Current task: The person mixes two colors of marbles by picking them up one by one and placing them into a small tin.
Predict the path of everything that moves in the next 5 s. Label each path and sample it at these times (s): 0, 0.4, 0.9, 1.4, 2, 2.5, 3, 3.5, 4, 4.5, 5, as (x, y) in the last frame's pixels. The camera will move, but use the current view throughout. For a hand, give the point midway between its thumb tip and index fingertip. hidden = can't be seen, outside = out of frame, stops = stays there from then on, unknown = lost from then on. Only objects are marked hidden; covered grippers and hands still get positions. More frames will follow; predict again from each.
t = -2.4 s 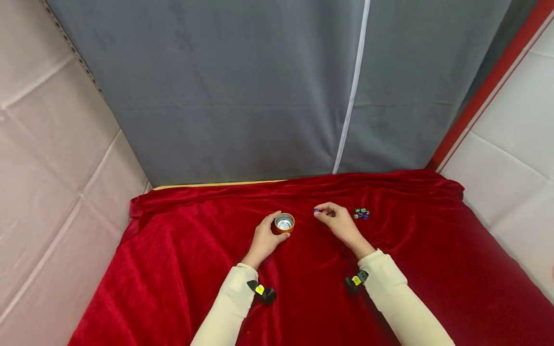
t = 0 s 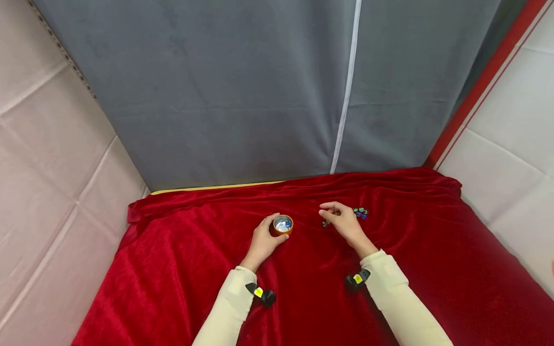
blue marble: hidden (343, 230) (343, 230) (343, 230) (342, 229) (343, 228) (342, 228) (340, 224) (322, 216) (299, 215) (288, 220)
right hand: (321, 211) (336, 213) (345, 218) (345, 224) (343, 229) (342, 231) (343, 230) (340, 226) (322, 217) (299, 217) (286, 223)

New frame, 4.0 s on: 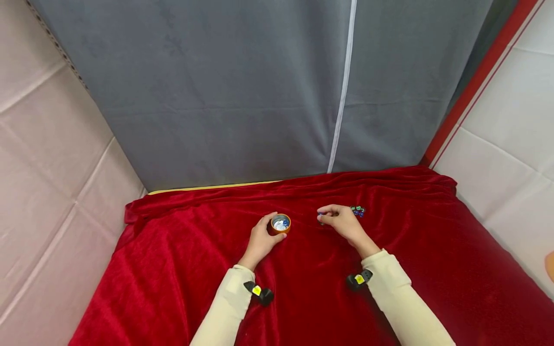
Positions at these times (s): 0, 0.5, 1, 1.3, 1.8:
blue marble: (319, 214) (297, 214) (285, 219) (283, 222) hidden
right hand: (320, 216) (296, 216) (283, 222) (281, 222) (290, 216)

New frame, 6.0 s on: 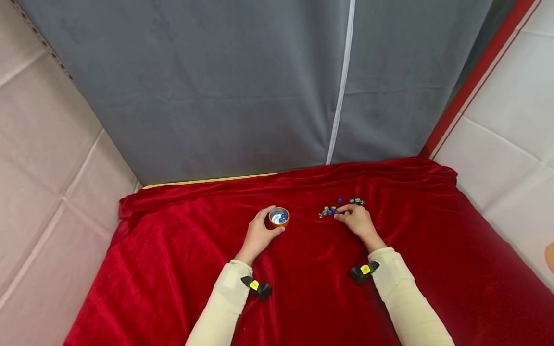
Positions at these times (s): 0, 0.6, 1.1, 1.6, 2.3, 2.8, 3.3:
blue marble: (336, 212) (335, 209) (330, 207) (309, 204) (288, 209) (281, 214) hidden
right hand: (338, 215) (337, 212) (331, 210) (311, 207) (288, 212) (280, 218) (290, 212)

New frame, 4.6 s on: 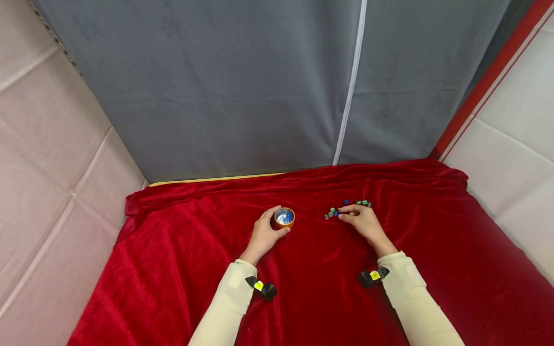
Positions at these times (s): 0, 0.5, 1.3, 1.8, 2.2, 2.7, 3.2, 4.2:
blue marble: (337, 213) (337, 213) (337, 214) (336, 214) (336, 212) (331, 209) (312, 208) (287, 215)
right hand: (342, 214) (341, 216) (339, 216) (339, 216) (339, 216) (333, 211) (313, 211) (287, 218)

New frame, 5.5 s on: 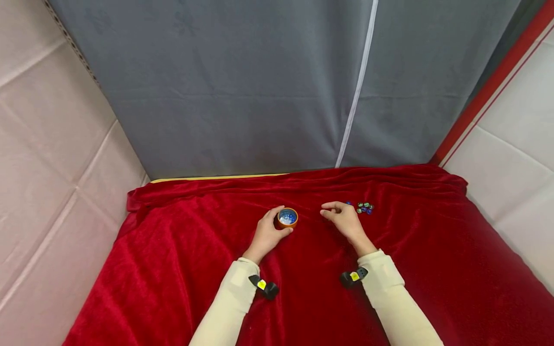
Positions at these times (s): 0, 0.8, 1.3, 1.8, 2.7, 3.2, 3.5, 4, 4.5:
right hand: (323, 210) (341, 210) (346, 209) (346, 209) (344, 210) (344, 210) (344, 209) (343, 209) (335, 208)

